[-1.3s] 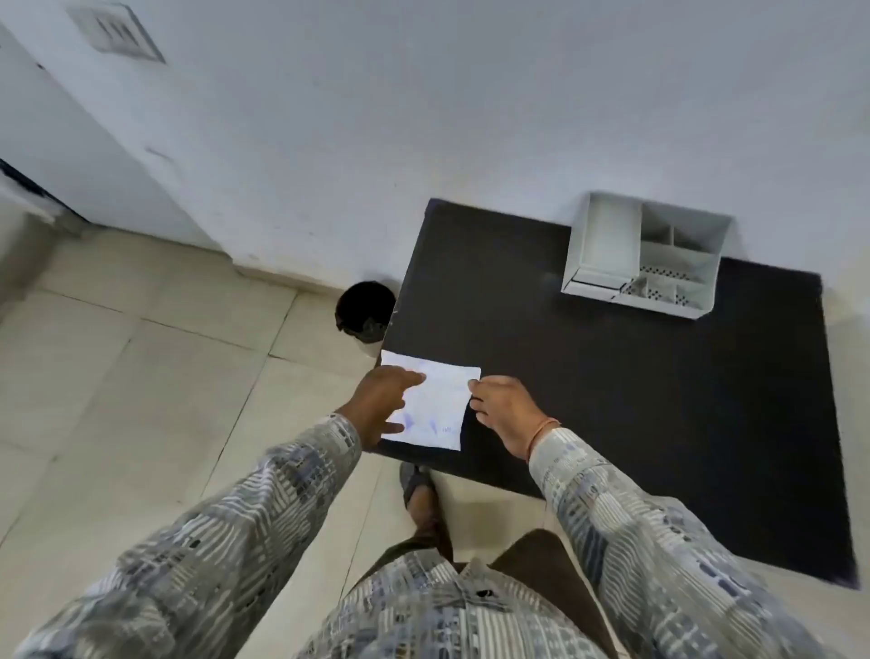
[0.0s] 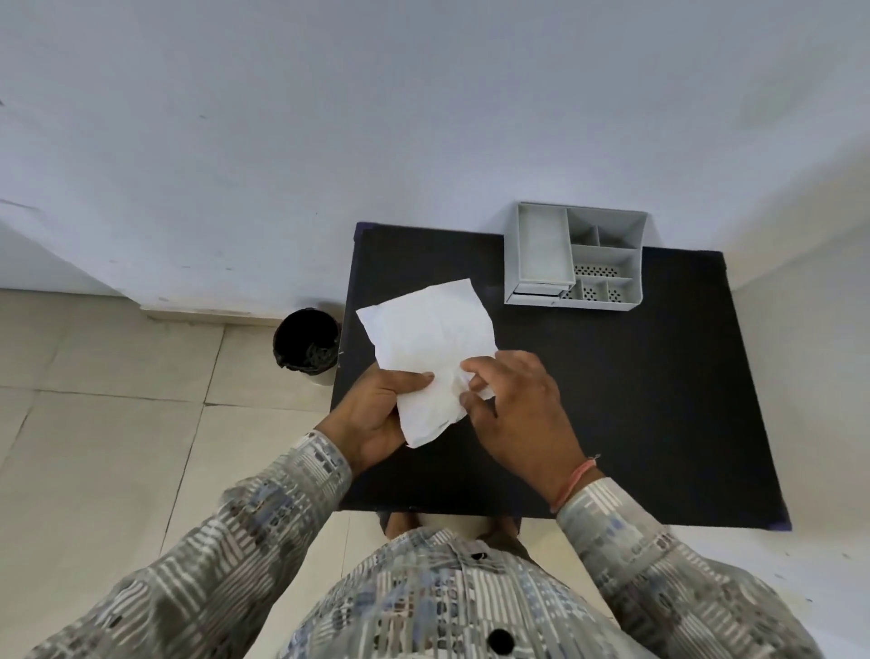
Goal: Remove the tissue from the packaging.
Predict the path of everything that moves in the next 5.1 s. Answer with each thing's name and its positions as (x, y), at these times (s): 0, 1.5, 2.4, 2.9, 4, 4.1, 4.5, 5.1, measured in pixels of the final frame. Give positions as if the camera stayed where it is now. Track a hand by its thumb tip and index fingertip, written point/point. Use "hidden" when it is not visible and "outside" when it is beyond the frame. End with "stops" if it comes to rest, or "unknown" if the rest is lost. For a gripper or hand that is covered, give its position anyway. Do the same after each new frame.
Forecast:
white wrapping paper with blue marks: (428, 353) (589, 356) (583, 374) (588, 397) (464, 429) (457, 425) (440, 420) (427, 432)
left hand: (438, 383)/(441, 349) (570, 367)/(561, 323) (565, 340)/(560, 337) (573, 401)/(541, 355) (431, 422)/(426, 411) (424, 421)/(420, 411) (403, 428)/(399, 405) (397, 434)/(402, 421)
right hand: (468, 391)/(468, 368) (603, 385)/(600, 366) (599, 386)/(588, 374) (594, 367)/(591, 370) (495, 418)/(498, 433) (492, 416)/(493, 436) (499, 421)/(471, 407) (456, 443)/(446, 433)

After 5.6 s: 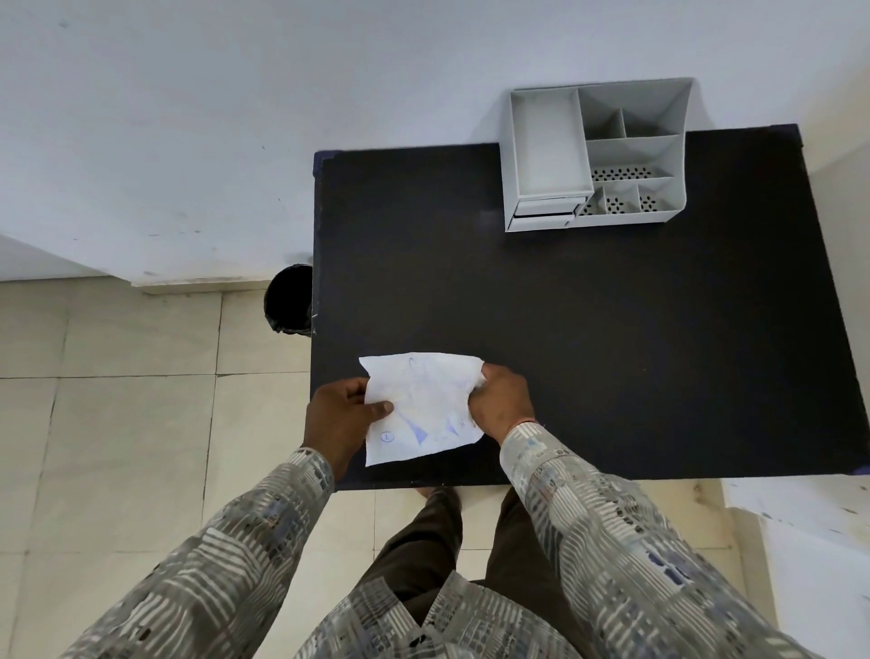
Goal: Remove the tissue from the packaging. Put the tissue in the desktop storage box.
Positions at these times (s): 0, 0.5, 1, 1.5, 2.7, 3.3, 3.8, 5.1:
white wrapping paper with blue marks: (421, 405) (408, 401) (404, 398) (410, 398) (390, 397) stops
white folded tissue: hidden (483, 395) (487, 382) (483, 383) (500, 378) (561, 342) (599, 350) (668, 291)
left hand: (387, 406)/(382, 391) (369, 399)/(365, 387) (367, 404)/(364, 393) (377, 400)/(379, 344) (418, 443)/(422, 384) (430, 287)/(500, 298) (573, 385)/(557, 325) (618, 270)/(604, 265)
right hand: (477, 393)/(471, 388) (468, 388)/(478, 379) (474, 385)/(492, 371) (474, 384)/(487, 374) (517, 383)/(524, 375) (582, 362)/(577, 341) (638, 341)/(623, 315) (723, 315)/(695, 284)

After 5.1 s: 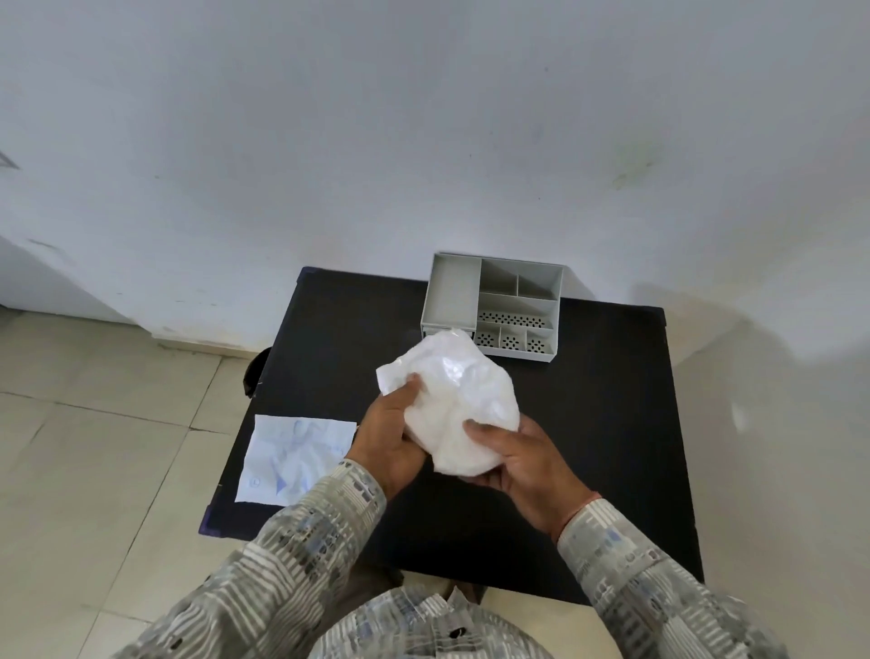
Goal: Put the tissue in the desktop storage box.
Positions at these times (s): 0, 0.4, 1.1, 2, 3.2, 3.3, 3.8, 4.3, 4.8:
white folded tissue: (454, 401) (467, 390) (495, 366) (431, 366) (439, 352) (440, 354) stops
small gray plastic drawer: (438, 330) (438, 330) (442, 327) (422, 304) stops
left hand: (425, 380)/(431, 378) (412, 349)/(412, 343) (436, 344)/(435, 342) (413, 381)/(410, 367) (416, 342)/(421, 334) (422, 346)/(430, 341) (420, 351)/(425, 340) (435, 352)/(435, 334) (428, 364)/(431, 344)
right hand: (468, 421)/(467, 399) (487, 414)/(484, 388) (505, 391)/(512, 373) (438, 383)/(446, 380) (451, 369)/(467, 341) (454, 371)/(461, 342) (459, 365)/(469, 345) (463, 367)/(463, 352) (471, 372)/(465, 370)

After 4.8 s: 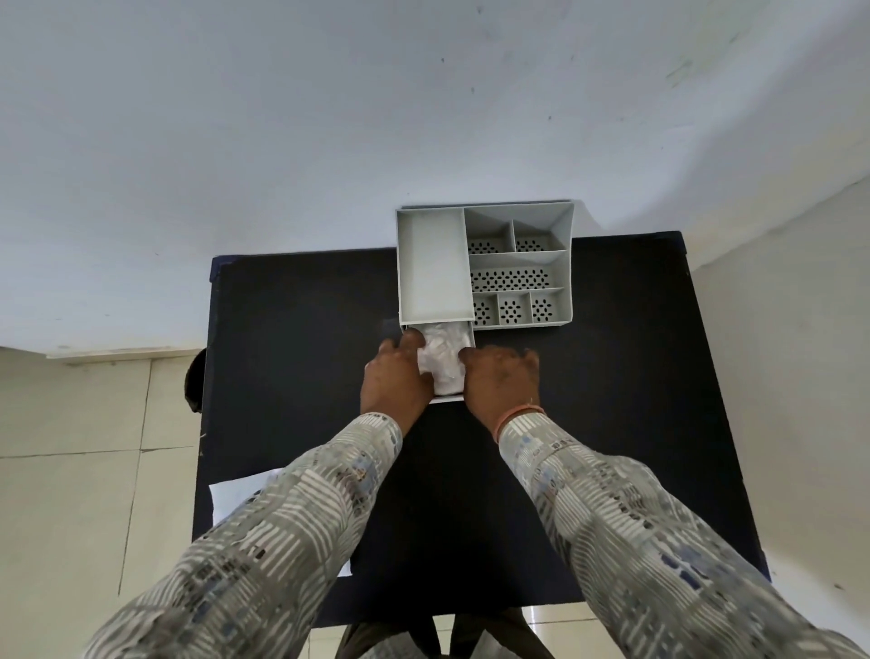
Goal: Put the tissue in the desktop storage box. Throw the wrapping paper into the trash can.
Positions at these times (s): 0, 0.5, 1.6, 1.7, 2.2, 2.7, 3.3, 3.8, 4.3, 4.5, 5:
white wrapping paper with blue marks: (249, 500) (249, 500) (249, 500) (249, 500) (249, 500) (249, 500) (249, 500) (190, 607) outside hidden hidden
white folded tissue: (443, 357) (444, 350) (442, 350) (442, 349) (440, 331) hidden hidden hidden hidden hidden hidden
small gray plastic drawer: (443, 370) (446, 361) (445, 361) (444, 360) (437, 340) (435, 323) stops
left hand: (423, 376)/(420, 345) (455, 401)/(436, 358) (451, 395)/(432, 349) (450, 390)/(432, 346) (424, 355)/(415, 329) (412, 346)/(418, 326) (284, 464)/(270, 460) (290, 561)/(258, 521) outside/(131, 635) outside outside
right hand: (481, 376)/(470, 369) (473, 388)/(467, 359) (472, 391)/(459, 336) (471, 388)/(463, 335) (473, 366)/(468, 330) (456, 337)/(453, 320) (320, 456)/(333, 426) (265, 540)/(266, 544) (177, 633)/(156, 592) outside outside

